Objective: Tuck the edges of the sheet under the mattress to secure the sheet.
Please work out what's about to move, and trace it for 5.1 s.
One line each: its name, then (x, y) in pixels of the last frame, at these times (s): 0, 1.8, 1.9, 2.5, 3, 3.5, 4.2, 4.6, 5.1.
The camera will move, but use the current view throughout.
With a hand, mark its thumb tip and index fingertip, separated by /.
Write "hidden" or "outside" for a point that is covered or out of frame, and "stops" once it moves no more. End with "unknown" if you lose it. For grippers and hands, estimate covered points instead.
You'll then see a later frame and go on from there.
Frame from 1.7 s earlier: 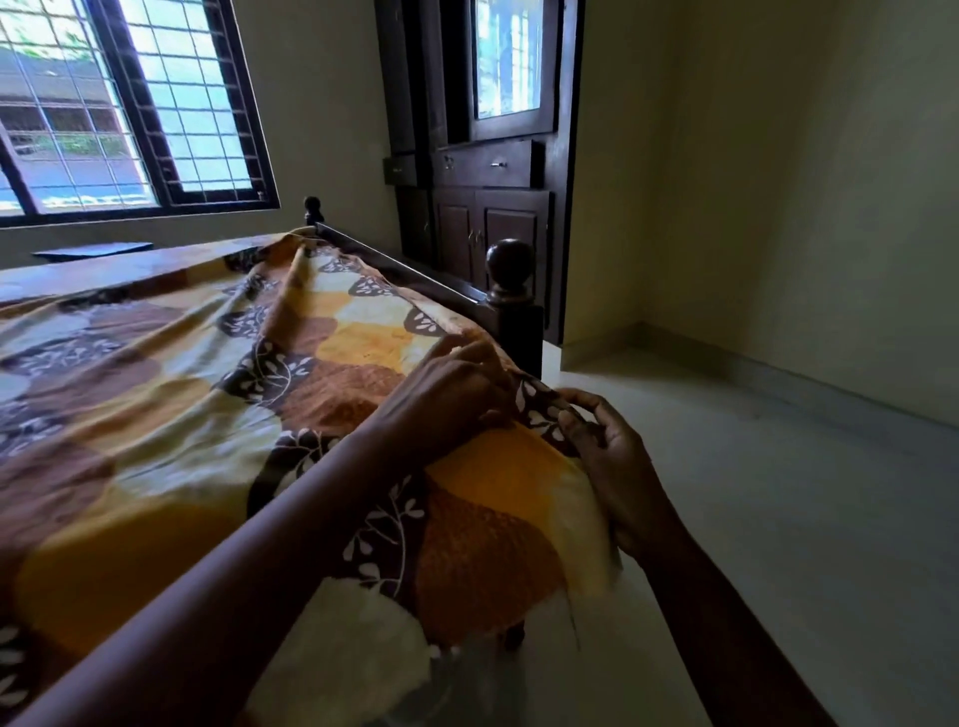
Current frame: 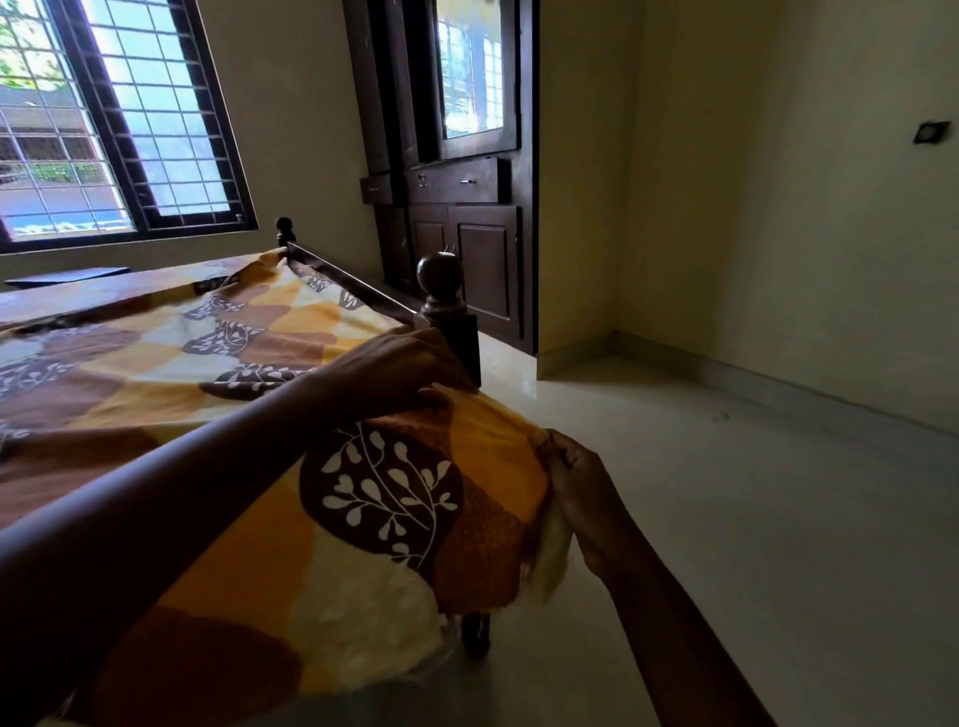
orange and brown patterned bed sheet: hidden (237, 413) (224, 439) (226, 464) (226, 478) (228, 475) (202, 474) (200, 462) (217, 458)

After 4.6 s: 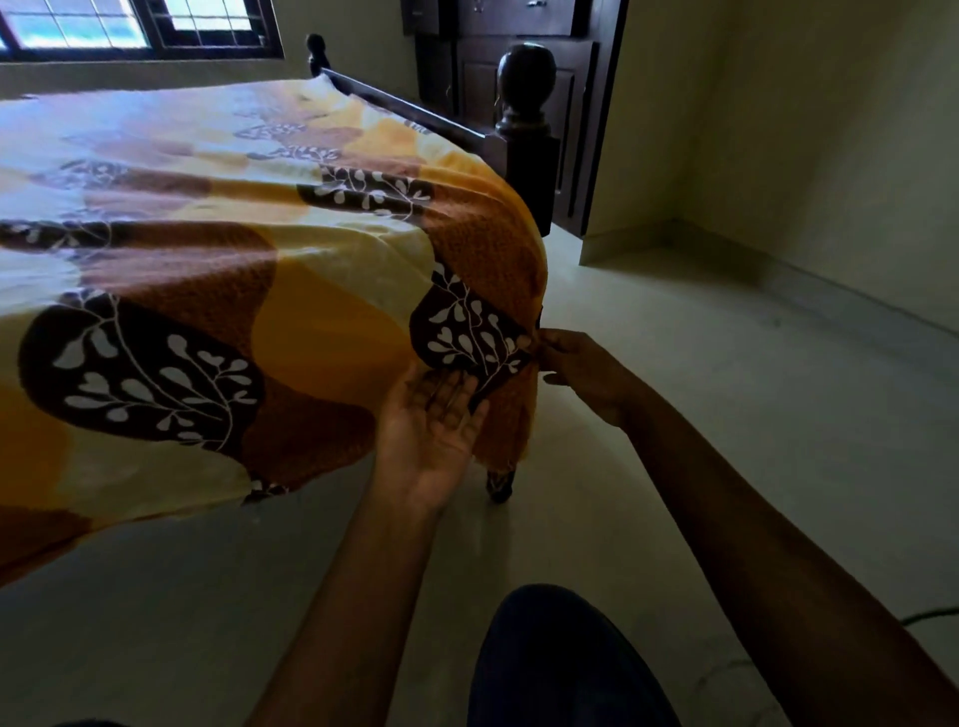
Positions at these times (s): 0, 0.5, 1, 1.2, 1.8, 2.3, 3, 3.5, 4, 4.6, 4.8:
orange and brown patterned bed sheet: (255, 270) (270, 274) (276, 271) (278, 265) (289, 271) (297, 267) (274, 275) (274, 268) (283, 268) (218, 291) (181, 299)
left hand: (426, 362)/(454, 357) (455, 390)/(475, 381) (406, 368)/(447, 348) (399, 369)/(447, 337) (411, 379)/(447, 353) (394, 375)/(449, 342) (359, 393)/(408, 370) (354, 407)/(404, 364) (361, 399)/(405, 360) (280, 446)/(288, 434) (282, 446)/(272, 440)
right hand: (518, 342)/(509, 357) (528, 341)/(531, 334) (527, 332)/(512, 332) (533, 311)/(505, 310) (530, 365)/(525, 368) (551, 293)/(500, 294) (553, 339)/(513, 334) (561, 332)/(513, 336) (529, 299)/(489, 286) (388, 419)/(381, 418) (379, 417)/(379, 437)

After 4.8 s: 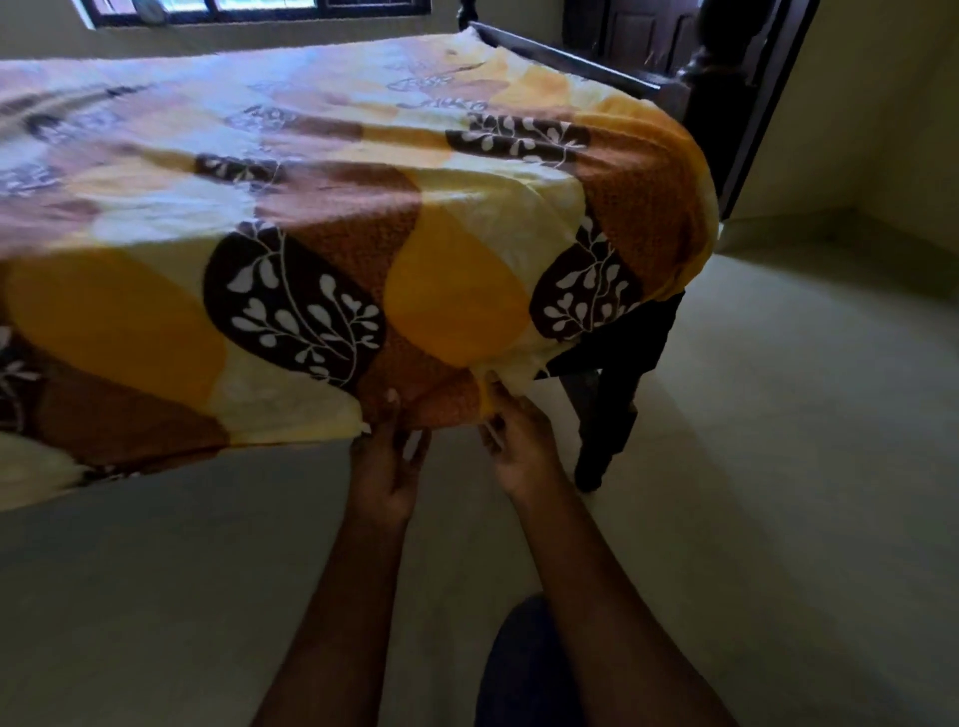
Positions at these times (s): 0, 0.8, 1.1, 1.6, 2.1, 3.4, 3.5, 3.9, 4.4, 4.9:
orange and brown patterned bed sheet: (330, 240) (281, 244) (282, 239) (292, 229) (261, 233) (201, 235) (199, 237) (190, 232) (111, 232) (55, 223)
left hand: (397, 393)/(387, 385) (348, 361)/(400, 358) (317, 379)/(392, 362) (327, 369)/(389, 342) (261, 441)/(275, 431) (118, 404)/(229, 381) (121, 410)/(232, 382) (159, 432)/(196, 408) (15, 470)/(111, 405) (37, 476)/(69, 454)
right hand: (488, 382)/(486, 402) (504, 383)/(505, 381) (506, 379)/(513, 398) (524, 318)/(496, 294) (386, 415)/(384, 403) (346, 407)/(344, 403) (347, 392)/(334, 381) (346, 373)/(318, 362) (291, 368)/(270, 364) (272, 399)/(247, 392)

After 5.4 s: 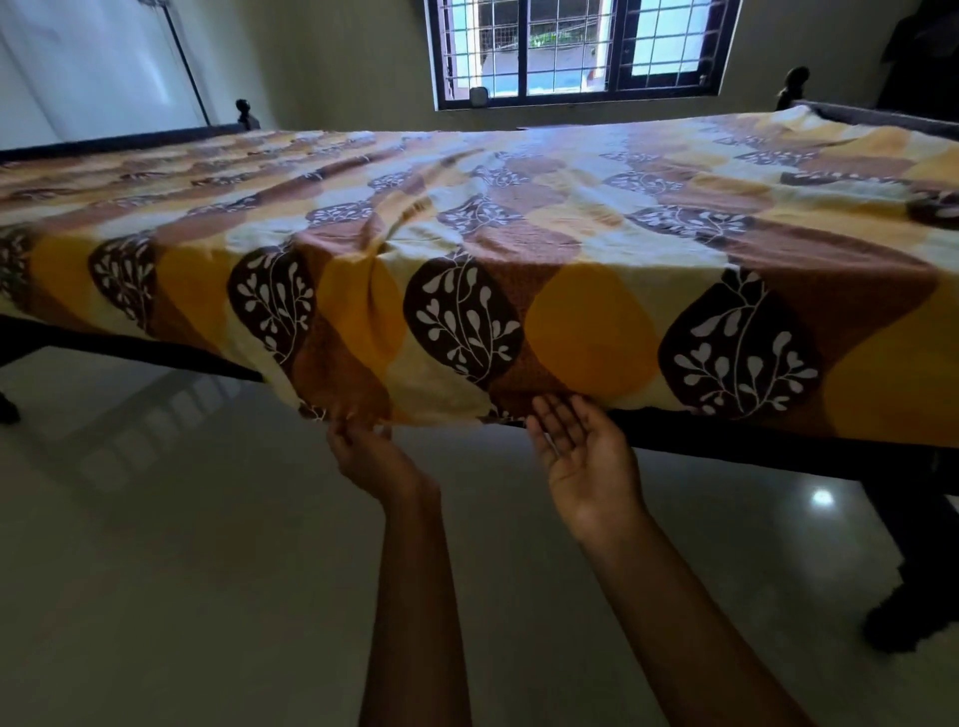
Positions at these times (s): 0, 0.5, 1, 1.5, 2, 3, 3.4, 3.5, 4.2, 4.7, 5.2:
orange and brown patterned bed sheet: (479, 247) (478, 240) (507, 250) (557, 256) (562, 256) (557, 251) (524, 251) (513, 245) (447, 251) (429, 249) (536, 243)
left hand: (354, 410)/(355, 399) (343, 368)/(414, 331) (490, 444)/(509, 427) (506, 433)/(505, 431) (550, 398)/(587, 399) (460, 437)/(471, 415) (392, 376)/(463, 347) (406, 357)/(472, 326) (284, 398)/(304, 383) (313, 345)/(335, 335) (435, 413)/(446, 393)
right hand: (570, 395)/(552, 386) (592, 361)/(561, 359) (621, 426)/(599, 411) (625, 435)/(623, 445) (678, 440)/(677, 443) (617, 431)/(603, 410) (600, 371)/(581, 364) (599, 363)/(579, 357) (484, 380)/(474, 372) (484, 360)/(469, 355) (541, 405)/(524, 391)

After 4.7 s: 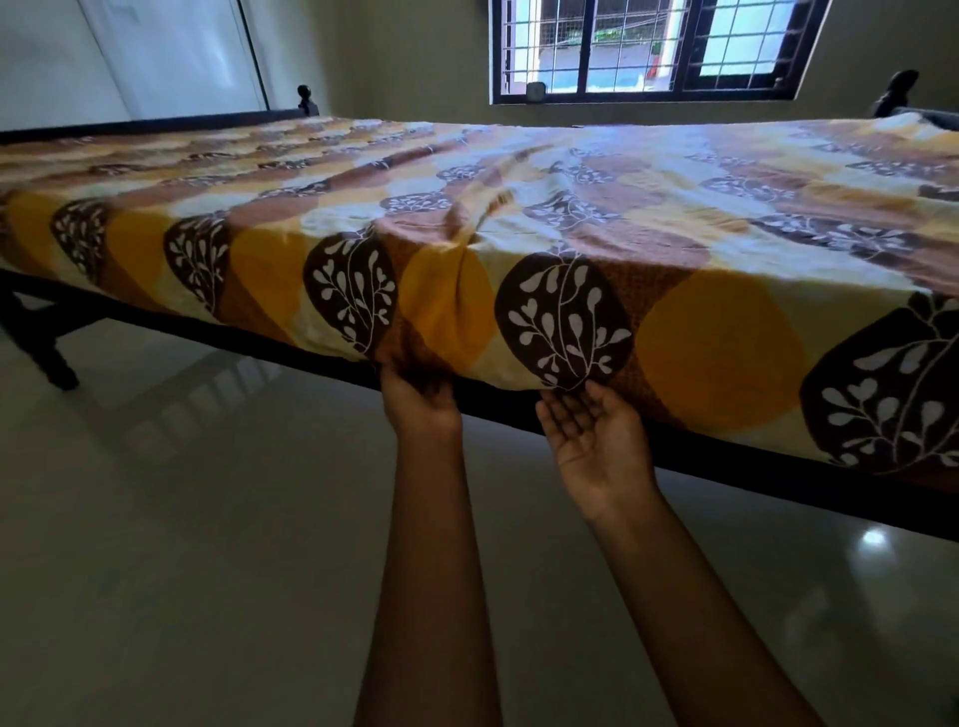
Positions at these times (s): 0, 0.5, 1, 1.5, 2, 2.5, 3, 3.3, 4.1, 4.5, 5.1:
orange and brown patterned bed sheet: (494, 247) (610, 248) (610, 248) (610, 248) (610, 248) (610, 248) (610, 248) (610, 248) (610, 248) (649, 252) (661, 259)
left hand: (388, 344)/(407, 334) (525, 433)/(536, 411) (790, 236)/(759, 219) (768, 304)/(727, 266) (748, 328)/(723, 277) (800, 272)/(760, 267) outside outside outside outside outside
right hand: (578, 378)/(561, 370) (653, 437)/(634, 419) (813, 308)/(788, 254) (771, 328)/(777, 275) (773, 335)/(770, 285) (913, 243)/(856, 235) outside outside outside outside outside

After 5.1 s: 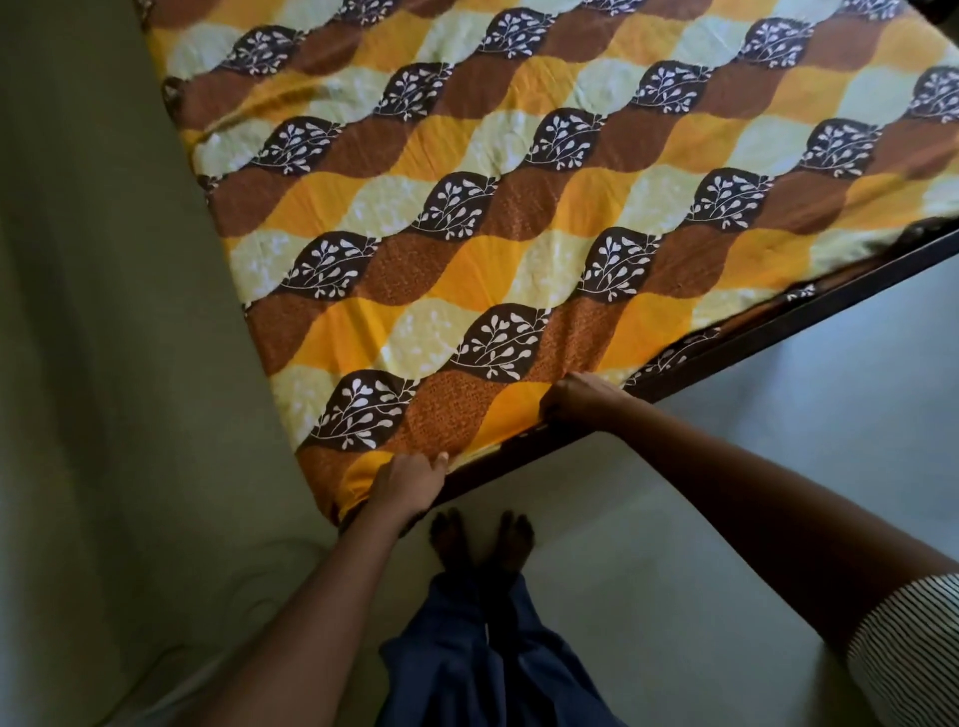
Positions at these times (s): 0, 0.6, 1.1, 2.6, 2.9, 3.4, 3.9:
orange and brown patterned bed sheet: (494, 187) (488, 194) (502, 146) (551, 183) (549, 191) (547, 205) (531, 200)
left hand: (441, 446)/(425, 477) (457, 450)/(434, 466) (555, 426)/(553, 426) (710, 298)/(706, 343) (713, 304)/(712, 343) (677, 326)/(658, 355) (671, 349)/(656, 360)
right hand: (550, 413)/(541, 413) (529, 417)/(532, 404) (659, 369)/(642, 357) (800, 287)/(774, 292) (786, 298)/(772, 305) (731, 321)/(710, 327) (733, 325)/(713, 327)

